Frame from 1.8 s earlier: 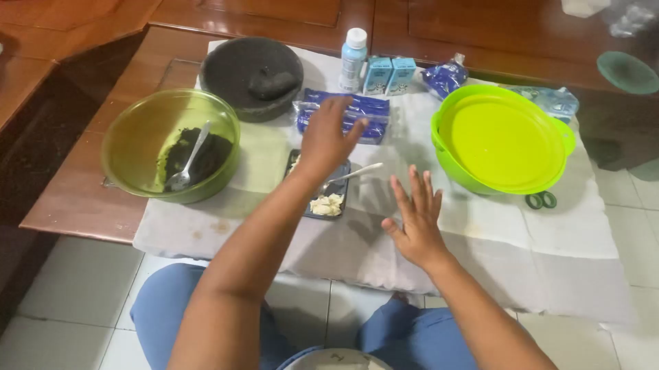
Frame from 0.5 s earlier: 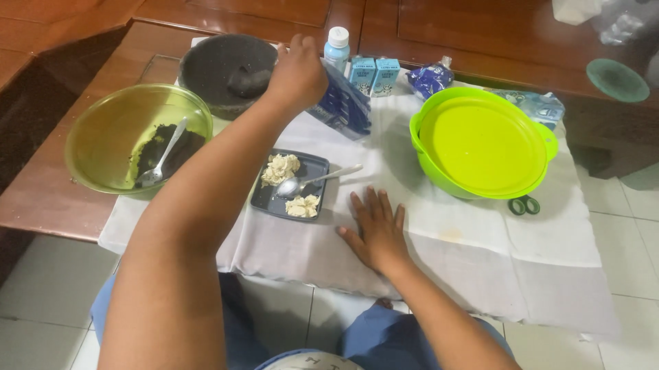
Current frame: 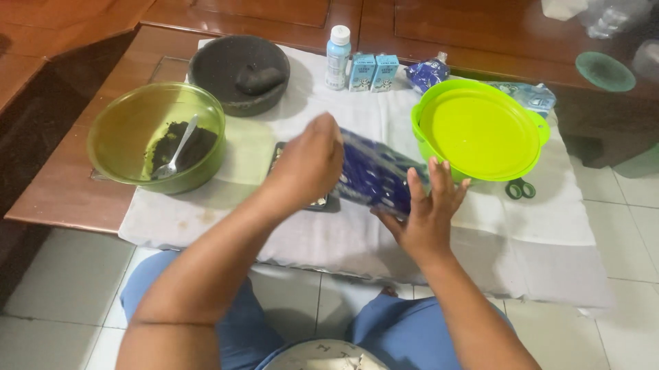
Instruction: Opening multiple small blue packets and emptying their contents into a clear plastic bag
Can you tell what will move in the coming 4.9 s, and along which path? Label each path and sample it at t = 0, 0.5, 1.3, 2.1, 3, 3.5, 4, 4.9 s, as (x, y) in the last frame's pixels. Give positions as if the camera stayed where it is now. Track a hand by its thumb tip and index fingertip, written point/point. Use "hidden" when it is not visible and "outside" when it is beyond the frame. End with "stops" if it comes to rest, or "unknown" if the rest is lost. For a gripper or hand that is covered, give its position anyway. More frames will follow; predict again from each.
clear plastic bag of blue packets: (376, 175) (420, 186) (426, 188) (432, 182) (423, 185) (404, 175) (449, 184) (428, 193)
left hand: (338, 146)/(332, 140) (359, 169)/(366, 162) (404, 218)/(416, 185) (431, 188)/(454, 154) (442, 176)/(448, 169) (435, 149)/(427, 162) (412, 250)/(440, 165) (402, 230)/(426, 165)
right hand: (375, 207)/(410, 169) (426, 221)/(444, 195) (457, 203)/(458, 194) (465, 184)/(469, 169) (460, 187)/(466, 192) (464, 178)/(451, 191) (536, 191)/(523, 200) (456, 222)/(473, 210)

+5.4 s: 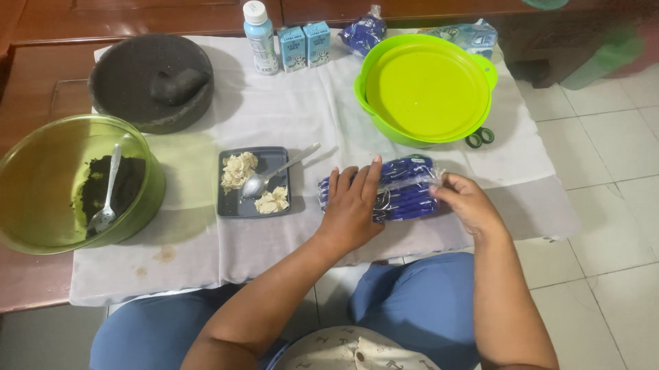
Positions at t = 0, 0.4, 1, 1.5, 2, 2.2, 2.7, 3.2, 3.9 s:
clear plastic bag of blue packets: (389, 190) (391, 190) (391, 185) (371, 192) (339, 204) (339, 204) (339, 204) (339, 204) (361, 202)
strip of blue cookie packets: hidden hidden (451, 175) (497, 168) (397, 176) (360, 152) (335, 140) (368, 142) (562, 165)
left hand: (376, 224)/(375, 155) (376, 224)/(380, 157) (376, 226)/(372, 164) (401, 227)/(391, 156) (395, 164)/(396, 148) (361, 142)/(371, 149) (318, 126)/(330, 125) (379, 138)/(383, 154) (390, 204)/(390, 201)
right hand: (428, 190)/(431, 188) (431, 194)/(432, 179) (479, 158)/(480, 161) (515, 150)/(538, 142) (398, 211)/(439, 148) (398, 203)/(412, 177) (402, 205)/(421, 180) (384, 179)/(399, 151) (589, 151)/(597, 146)

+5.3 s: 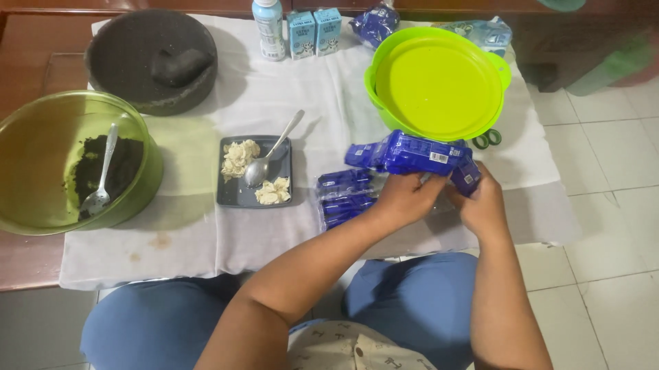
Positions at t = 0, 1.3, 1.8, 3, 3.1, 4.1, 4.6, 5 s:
strip of blue cookie packets: (420, 156) (409, 191) (354, 162) (348, 181) (346, 180) (325, 173) (362, 171) (363, 170)
small blue cookie packet: hidden hidden hidden hidden (386, 174) (315, 116) (309, 115) (309, 115)
left hand: (449, 172)/(452, 167) (377, 197)/(369, 218) (386, 187)/(391, 162) (359, 166)/(367, 174) (349, 158)/(358, 163) (326, 198)/(336, 200) (355, 168)/(362, 144) (366, 186)/(351, 186)
right hand: (445, 190)/(454, 172) (502, 194)/(506, 185) (411, 180)/(420, 175) (383, 167)/(376, 176) (398, 156)/(391, 164) (334, 103)/(339, 93) (355, 199)/(356, 188) (406, 177)/(417, 157)

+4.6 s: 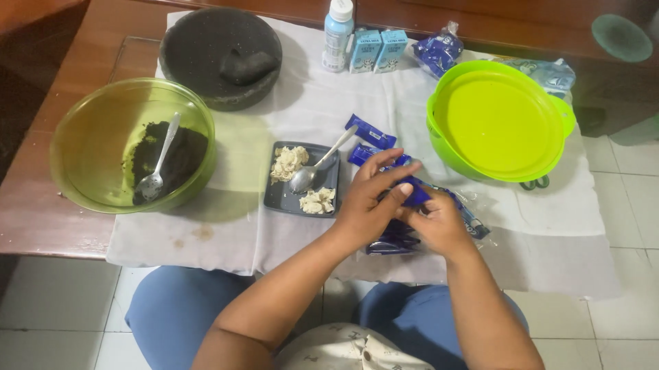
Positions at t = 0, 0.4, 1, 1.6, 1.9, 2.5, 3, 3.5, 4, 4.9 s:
strip of blue cookie packets: (410, 189) (411, 188) (402, 178) (399, 176) (398, 179) (377, 181) (393, 181) (412, 190) (401, 174) (403, 172)
small blue cookie packet: hidden hidden hidden hidden (459, 208) (420, 168) (393, 139) stops
left hand: (408, 186)/(419, 164) (415, 204)/(400, 202) (405, 210)/(406, 210) (413, 197)/(416, 207) (389, 173)/(396, 182) (407, 225)/(405, 230) (400, 208)/(403, 212) (426, 219)/(427, 166) (408, 211)/(415, 204) (417, 198)/(416, 207)
right hand: (394, 214)/(398, 204) (450, 201)/(464, 183) (424, 207)/(421, 215) (421, 204)/(418, 215) (466, 186)/(460, 196) (390, 127)/(380, 123) (423, 160)/(390, 142) (429, 207)/(434, 196) (413, 216)/(421, 196) (424, 206)/(421, 205)

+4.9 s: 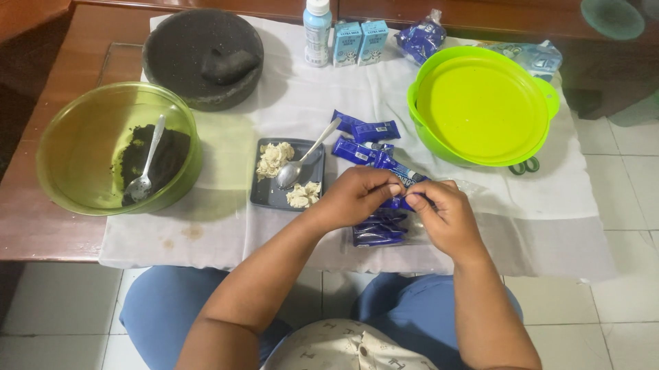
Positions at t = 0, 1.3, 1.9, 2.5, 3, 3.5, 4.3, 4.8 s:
strip of blue cookie packets: (385, 164) (362, 173) (398, 176) (392, 170) (385, 165) (376, 168) (372, 176) (398, 162)
small blue cookie packet: (414, 201) (360, 120) stops
small blue cookie packet: hidden hidden hidden hidden (420, 211) (414, 192) (387, 159) (367, 134)
left hand: (398, 190)/(398, 199) (363, 190)/(370, 182) (409, 203)/(408, 190) (403, 212)/(402, 206) (412, 203)/(415, 202) (377, 204)/(379, 203) (363, 199)/(369, 198) (393, 204)/(373, 123)
right hand: (408, 198)/(405, 197) (371, 192)/(357, 152) (444, 193)/(458, 171) (420, 216)/(420, 206) (425, 201)/(418, 207) (405, 168)/(406, 161) (374, 148)/(357, 120) (400, 156)/(397, 139)

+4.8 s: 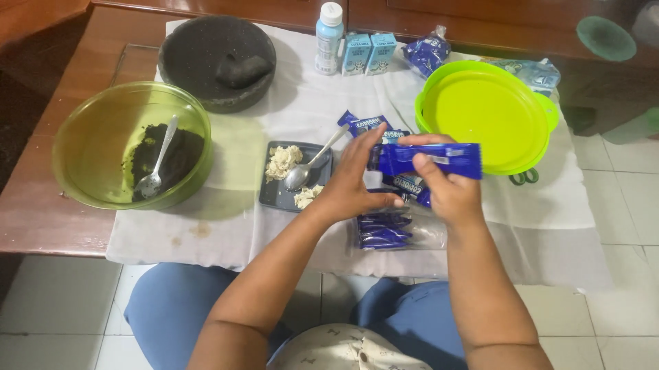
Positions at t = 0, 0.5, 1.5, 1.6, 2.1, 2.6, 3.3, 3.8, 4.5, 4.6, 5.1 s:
strip of blue cookie packets: (407, 164) (440, 172) (402, 179) (401, 179) (405, 183) (368, 178) (384, 189) (415, 189) (411, 182) (411, 182) (401, 181)
small blue cookie packet: hidden hidden hidden hidden (468, 210) (441, 179) (406, 137) stops
small blue cookie packet: hidden hidden hidden hidden hidden hidden hidden hidden hidden (421, 218) (451, 195)
left hand: (400, 206)/(383, 126) (380, 186)/(395, 146) (412, 216)/(416, 215) (409, 215)/(413, 214) (394, 171)/(401, 177) (388, 205)/(391, 208) (384, 175)/(391, 168) (405, 202)/(405, 195) (406, 215)/(406, 215) (413, 213)/(415, 215) (375, 185)/(380, 189)
right hand: (410, 158)/(406, 142) (500, 174)/(508, 162) (419, 221)/(425, 214) (419, 222)/(420, 219) (475, 194)/(465, 198) (378, 139)/(375, 139) (392, 190)/(380, 158) (465, 200)/(469, 191) (416, 215)/(417, 218) (423, 211)/(422, 218) (456, 187)/(451, 191)

